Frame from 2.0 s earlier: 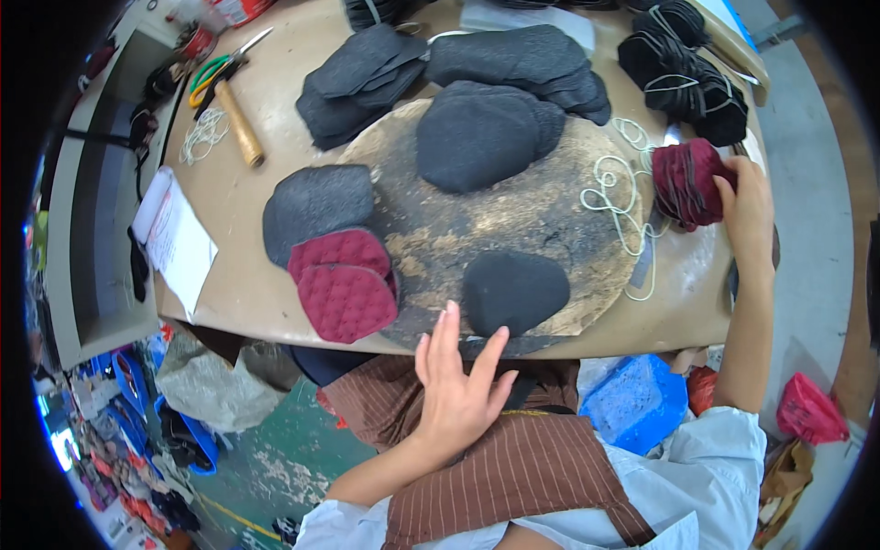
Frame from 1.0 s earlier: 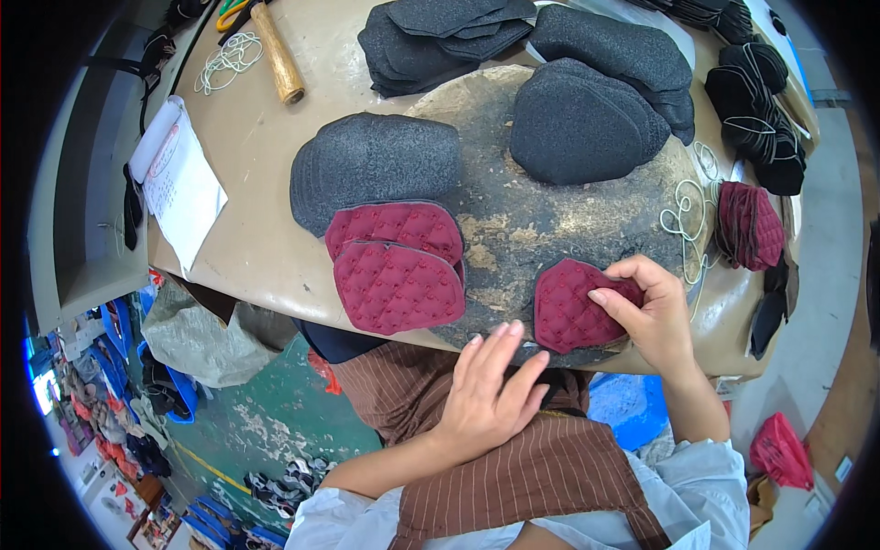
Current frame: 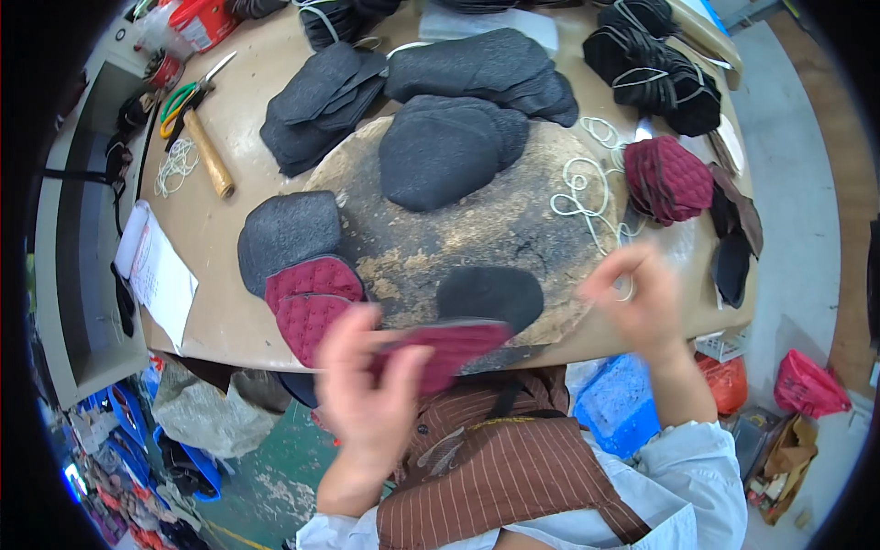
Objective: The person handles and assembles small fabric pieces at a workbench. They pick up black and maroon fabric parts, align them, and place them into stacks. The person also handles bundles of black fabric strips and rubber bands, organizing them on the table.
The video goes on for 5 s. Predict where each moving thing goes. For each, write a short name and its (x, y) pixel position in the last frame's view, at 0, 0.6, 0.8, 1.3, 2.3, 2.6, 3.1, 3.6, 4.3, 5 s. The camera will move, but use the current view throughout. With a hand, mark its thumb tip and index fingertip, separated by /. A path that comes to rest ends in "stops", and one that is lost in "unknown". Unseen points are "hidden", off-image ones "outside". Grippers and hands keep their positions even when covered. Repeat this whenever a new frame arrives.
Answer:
maroon quilted fabric piece: (443, 352) (339, 352) (357, 379) hidden hidden hidden hidden hidden hidden hidden
maroon quilted fabric piece: (682, 179) (675, 177) (687, 170) (578, 212) (578, 212) (578, 212) (600, 225) (498, 308) (500, 304) (484, 343)
stack of maroon quilted pieces: (314, 302) (314, 302) (314, 302) (326, 310) (344, 349) (301, 293) (291, 295) stops
left hand: (410, 351)/(354, 299) (449, 388)/(434, 355) (427, 380)/(364, 347) (394, 372)/(326, 312) (351, 350)/(309, 323) (298, 305)/(257, 284) (480, 389)/(471, 350) (477, 392)/(475, 355) (515, 394)/(495, 329) (459, 343)/(433, 306)
right hand: (598, 275)/(612, 263) (703, 166)/(711, 153) (696, 155)/(701, 144) (603, 223)/(595, 180) (319, 300)/(312, 280) (349, 233)/(336, 206) (626, 218)/(622, 190) (503, 281)/(508, 274) (504, 288)/(512, 275) (541, 323)/(556, 309)

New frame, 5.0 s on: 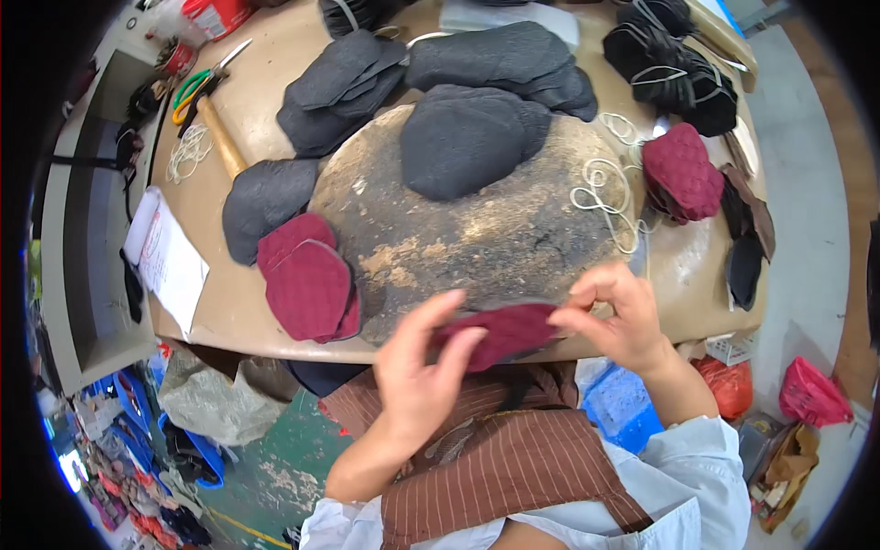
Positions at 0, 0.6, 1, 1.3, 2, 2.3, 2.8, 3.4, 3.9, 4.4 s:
maroon quilted fabric piece: (500, 334) (301, 292) (298, 297) (298, 297) (298, 297) (298, 297) (298, 297) (298, 297) (298, 297) hidden
maroon quilted fabric piece: (683, 169) (695, 168) (624, 245) (632, 252) (591, 297) (505, 307) (504, 304) (505, 309) (437, 334) (306, 304)
small stack of black fabric pieces: hidden (469, 137) (459, 134) (461, 147) (475, 275) stops
left hand: (476, 333)/(450, 295) (269, 288)/(239, 265) (460, 202)/(470, 164) (455, 203)/(468, 176) (508, 383)/(502, 340) (498, 387)/(489, 350) (496, 393)/(478, 358) (517, 380)/(502, 318) (405, 336)/(349, 291) (470, 375)/(462, 338)
right hand: (558, 316)/(573, 302) (709, 169)/(715, 145) (646, 243)/(644, 215) (654, 253)/(650, 237) (622, 280)/(619, 264) (533, 293)/(530, 282) (527, 292)/(529, 281) (519, 298)/(535, 286) (577, 294)/(592, 281) (700, 188)/(713, 163)

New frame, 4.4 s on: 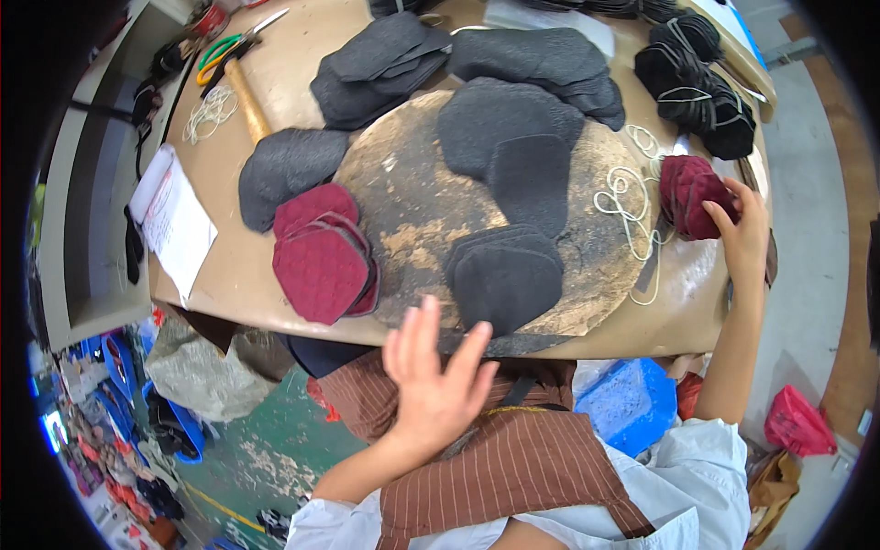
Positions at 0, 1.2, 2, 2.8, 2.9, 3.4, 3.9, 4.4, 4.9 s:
maroon quilted fabric piece: (701, 194) (507, 293) (516, 292) (510, 290) (516, 326) (525, 354) (524, 359) (517, 362) (309, 253)
left hand: (476, 366)/(475, 326) (485, 383)/(479, 347) (497, 342)/(491, 286) (473, 342)/(446, 307) (467, 345)/(433, 322) (484, 358)/(470, 341) (483, 357)/(463, 354) (468, 369)/(453, 344) (277, 280)/(263, 280)
right hand: (712, 206)/(726, 183) (510, 284)/(524, 268) (564, 286)/(583, 286) (563, 300)/(560, 256) (549, 330)/(524, 268) (536, 347)/(510, 321) (533, 346)/(507, 329) (519, 352)/(503, 333) (679, 226)/(687, 213)

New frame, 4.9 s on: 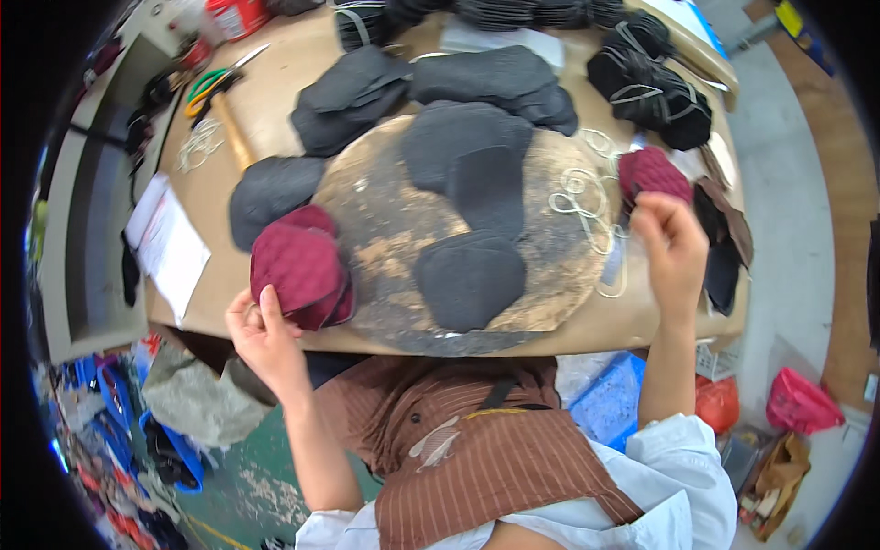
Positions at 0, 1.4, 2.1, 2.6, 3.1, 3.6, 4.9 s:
maroon quilted fabric piece: (657, 176) (487, 291) (481, 295) (484, 289) (400, 315) (290, 292) (290, 292)
maroon quilted fabric piece: hidden (658, 187) (658, 187) (658, 187) (658, 187) (655, 191) (486, 289)
left hand: (267, 291)/(254, 293) (477, 373)/(456, 340) (500, 390)/(459, 344) (513, 360)/(507, 296) (368, 311)/(323, 269) (468, 362)/(459, 318) (482, 382)/(469, 336)
right hand: (636, 218)/(644, 206) (492, 270)/(491, 268) (485, 275)/(489, 269) (503, 269)/(521, 260) (587, 251)/(601, 238) (662, 199)/(682, 172) (487, 275)/(490, 260)

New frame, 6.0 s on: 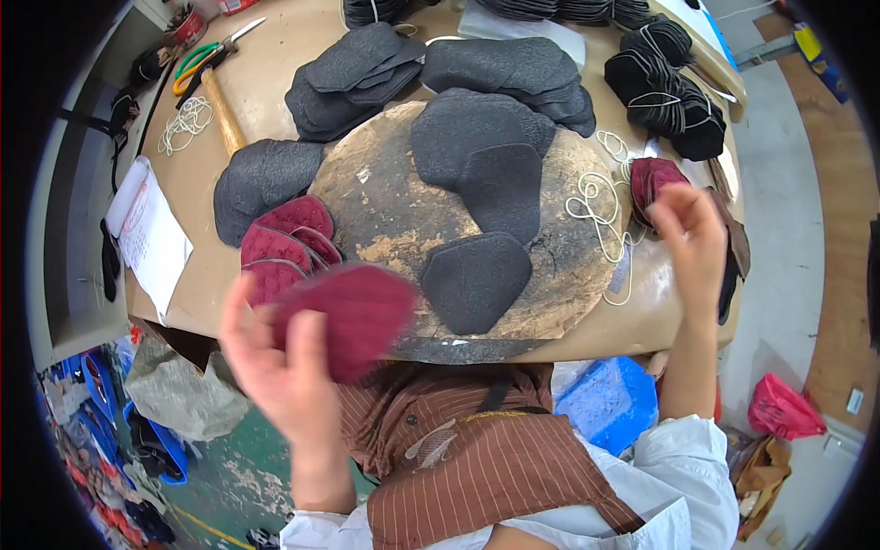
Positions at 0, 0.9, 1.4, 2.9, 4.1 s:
maroon quilted fabric piece: (346, 320) (250, 318) (277, 266) (298, 219) (298, 219)
maroon quilted fabric piece: (664, 181) (538, 285) (530, 278) (486, 288) (472, 300)
stack of maroon quilted pieces: (291, 245) (294, 272) (338, 222) (338, 208) (338, 208)
left hand: (317, 315)/(258, 275) (342, 341)/(269, 320) (375, 276)/(375, 218) (520, 374)/(477, 303) (459, 349)/(445, 313)
right hand: (649, 220)/(664, 196) (564, 265)/(563, 243) (558, 254)/(559, 237) (511, 279)/(520, 266) (521, 279)/(510, 249)

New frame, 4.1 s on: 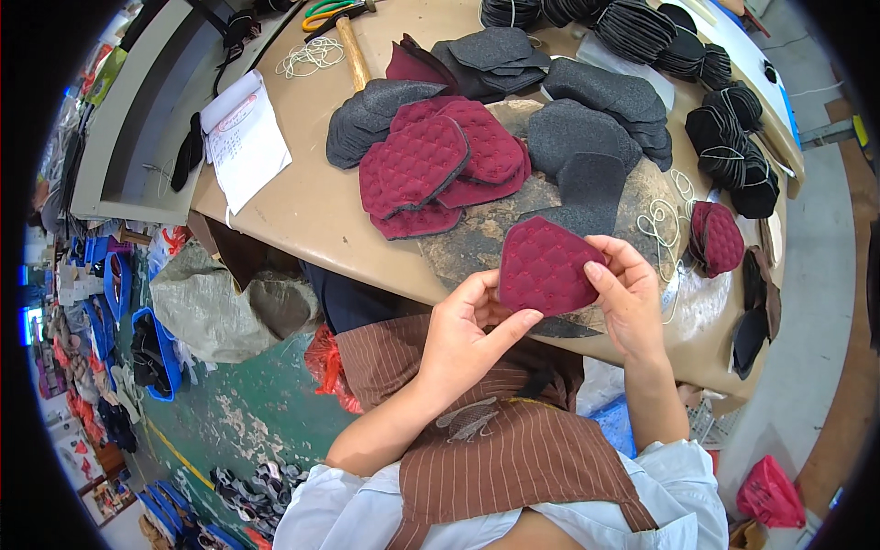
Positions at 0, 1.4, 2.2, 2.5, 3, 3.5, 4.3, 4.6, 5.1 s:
maroon quilted fabric piece: (549, 268) (377, 181) stops
maroon quilted fabric piece: (723, 236) (716, 240) (557, 285) (555, 287) (552, 286) (551, 292) (549, 281) (551, 321) (549, 325)
left hand: (528, 308)/(521, 276) (511, 321)/(533, 300) (511, 358)/(525, 317) (506, 362)/(521, 323) (505, 360)/(518, 321) (524, 362)/(544, 304) (526, 317)/(477, 251) (537, 332)/(505, 268) (520, 328)/(513, 311)
right hand: (590, 264)/(585, 239) (720, 254)/(741, 232) (573, 270)/(573, 261) (570, 273)/(573, 265) (569, 273)/(572, 262) (571, 274)/(581, 267) (590, 293)/(595, 258) (562, 307)/(555, 287) (563, 304)/(560, 298)

